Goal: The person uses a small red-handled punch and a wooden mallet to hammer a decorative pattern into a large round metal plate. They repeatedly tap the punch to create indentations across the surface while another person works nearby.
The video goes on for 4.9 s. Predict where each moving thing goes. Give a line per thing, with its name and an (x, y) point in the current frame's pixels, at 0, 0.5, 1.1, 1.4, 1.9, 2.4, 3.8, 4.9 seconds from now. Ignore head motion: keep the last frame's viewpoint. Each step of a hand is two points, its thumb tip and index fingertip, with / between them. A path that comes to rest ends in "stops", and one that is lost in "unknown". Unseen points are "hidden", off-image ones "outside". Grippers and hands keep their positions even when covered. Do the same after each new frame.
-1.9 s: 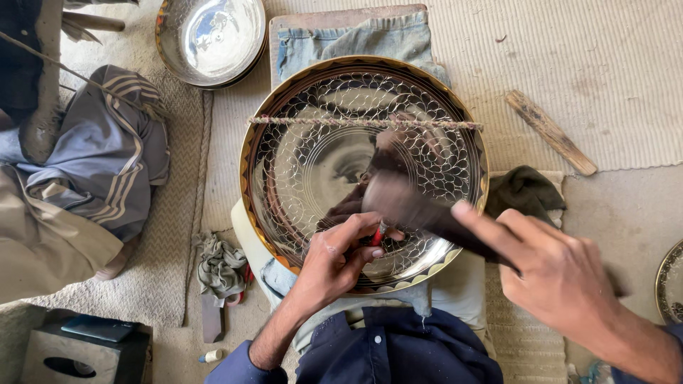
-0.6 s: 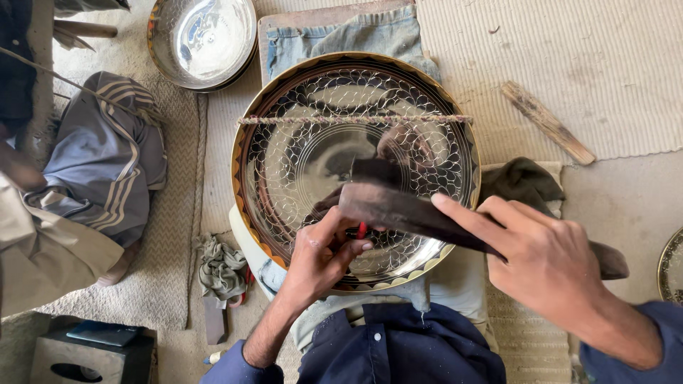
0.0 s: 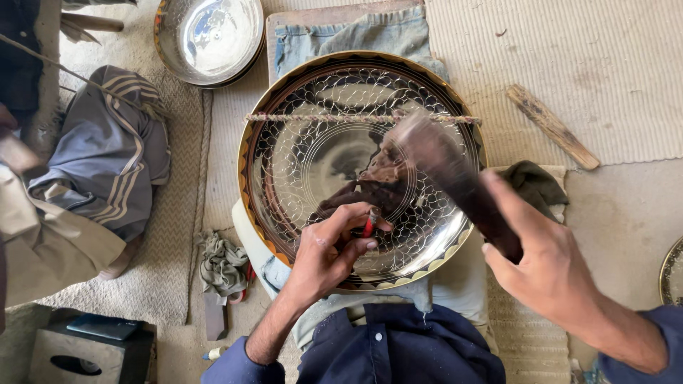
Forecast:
dark wooden mallet: (470, 194) (491, 228) (473, 192) (482, 232) (465, 210) (479, 198) (469, 209) (483, 227)
left hand: (370, 240)/(371, 210) (372, 241)/(372, 208) (372, 240)/(372, 209) (371, 241)/(373, 210) (370, 243)/(374, 213) (370, 243)/(374, 212) (362, 232)/(364, 200) (358, 233)/(364, 201)
right hand: (488, 242)/(470, 186) (490, 240)/(475, 183) (491, 246)/(468, 186) (487, 247)/(471, 180) (495, 248)/(478, 180) (491, 248)/(484, 176) (481, 243)/(484, 197) (489, 233)/(455, 175)

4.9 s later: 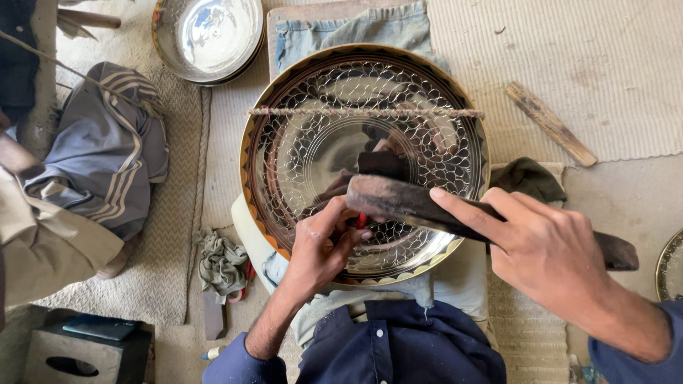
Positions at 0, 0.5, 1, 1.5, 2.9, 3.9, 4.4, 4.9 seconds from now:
dark wooden mallet: (486, 222) (470, 215) (477, 214) (506, 199) (471, 183) (486, 207) (469, 193) (492, 208)
small red-handled punch: (362, 220) (364, 218) (352, 210) (363, 213) (366, 215) (364, 216) (364, 215) (348, 203)
left hand: (360, 229)/(367, 197) (364, 230)/(366, 202) (360, 224)/(358, 192) (362, 223)/(364, 194) (365, 225)/(369, 195) (363, 223)/(368, 194) (366, 227)/(368, 196) (356, 221)/(348, 189)
right hand: (491, 229)/(457, 171) (499, 234)/(458, 180) (498, 227)/(463, 182) (529, 204)/(486, 163) (497, 215)/(464, 169) (495, 216)/(461, 167) (496, 220)/(459, 166) (490, 236)/(513, 185)

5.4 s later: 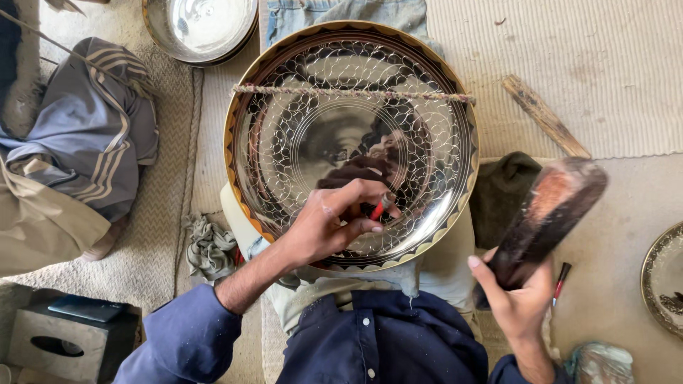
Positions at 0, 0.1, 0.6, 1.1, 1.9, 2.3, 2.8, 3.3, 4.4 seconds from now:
dark wooden mallet: (542, 229) (560, 225) (475, 218) (469, 206) (461, 200) (496, 225) (487, 225) (497, 215) (469, 206)
right hand: (476, 264)/(500, 256) (487, 258)/(509, 252) (490, 234)/(488, 188) (485, 227)/(482, 169) (501, 230)/(468, 176) (510, 234)/(484, 180) (527, 243)/(490, 195) (525, 229)/(508, 180) (488, 224)/(481, 166)

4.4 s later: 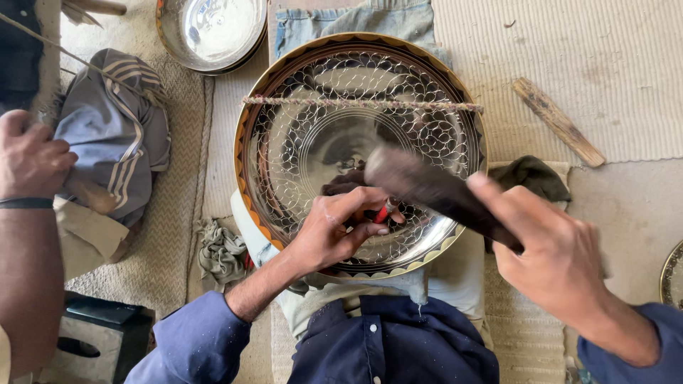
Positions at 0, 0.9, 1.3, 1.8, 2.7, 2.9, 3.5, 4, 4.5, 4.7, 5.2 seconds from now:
dark wooden mallet: (475, 211) (489, 221) (539, 163) (500, 182) (489, 215) (491, 217) (499, 210) (462, 217) (470, 192) (468, 196) (485, 183)
small red-handled punch: (383, 213) (384, 218) (387, 215) (388, 216) (383, 215) (371, 201) (379, 212) stops
left hand: (382, 229)/(388, 201) (383, 230)/(392, 201) (384, 231)/(391, 201) (381, 231)/(394, 205) (380, 227)/(387, 204) (376, 216)/(378, 188) (375, 223)/(386, 198) (374, 223)/(385, 195) (378, 225)/(387, 197) (378, 224)/(387, 196) (371, 226)/(389, 196)
right hand: (495, 230)/(486, 172) (494, 231)/(490, 176) (499, 227)/(523, 160) (502, 236)/(487, 177) (521, 243)/(503, 190) (477, 250)/(503, 206) (501, 242)/(532, 202) (493, 237)/(474, 186) (487, 241)/(491, 172) (489, 239)/(489, 172) (497, 237)/(512, 168)

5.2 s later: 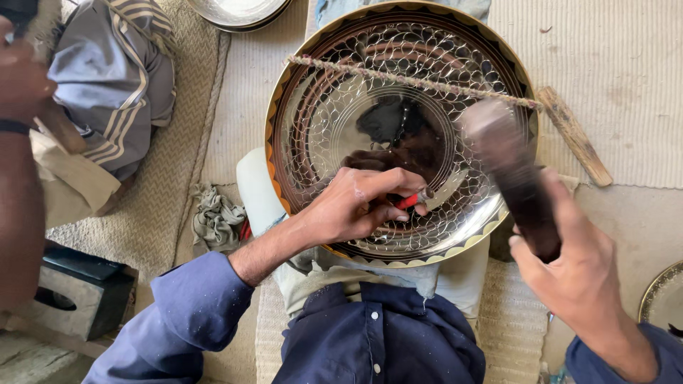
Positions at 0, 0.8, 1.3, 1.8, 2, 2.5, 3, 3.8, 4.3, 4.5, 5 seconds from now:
dark wooden mallet: (518, 183) (496, 195) (557, 245) (619, 319) (548, 240) (497, 211) (528, 198) (551, 241) (630, 228) (489, 234) (510, 219)
small red-handled punch: (410, 201) (408, 199) (411, 181) (415, 204) (417, 207) (417, 204) (418, 205) (404, 217) stops
left hand: (392, 213)/(420, 184) (396, 213)/(420, 188) (409, 201)/(422, 165) (407, 218)/(432, 190) (405, 216)/(430, 195) (411, 222)/(435, 190) (404, 218)/(433, 191) (396, 239)/(415, 193) (397, 237)/(415, 196) (401, 236)/(419, 194) (400, 239)/(422, 197)
right hand: (517, 239)/(554, 171) (524, 231)/(519, 177) (484, 255)/(540, 233) (540, 278)/(629, 259) (538, 264)/(579, 233) (526, 253)/(531, 196) (524, 245)/(571, 183) (501, 280)/(551, 235) (542, 263)/(617, 219) (504, 277)/(514, 218) (509, 275)/(535, 201)

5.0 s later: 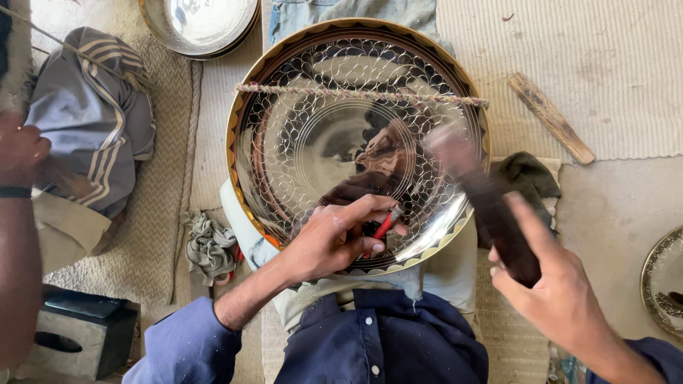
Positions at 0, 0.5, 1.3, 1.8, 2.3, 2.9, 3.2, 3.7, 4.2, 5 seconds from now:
dark wooden mallet: (491, 213) (506, 207) (486, 223) (494, 207) (478, 203) (513, 169) (475, 200) (474, 204) (472, 211) (486, 195)
left hand: (380, 248)/(396, 204) (383, 248)/(397, 206) (383, 244)/(378, 199) (385, 243)/(385, 197) (384, 245)/(384, 199) (383, 241)/(381, 197) (384, 243)/(385, 199) stops
right hand: (497, 270)/(513, 193) (495, 266)/(532, 183) (487, 266)/(508, 200) (498, 257)/(516, 185) (515, 257)/(490, 183) (521, 235)/(536, 141) (509, 250)/(486, 169) (517, 262)/(487, 181) (521, 256)/(491, 182) (523, 257)/(496, 182)

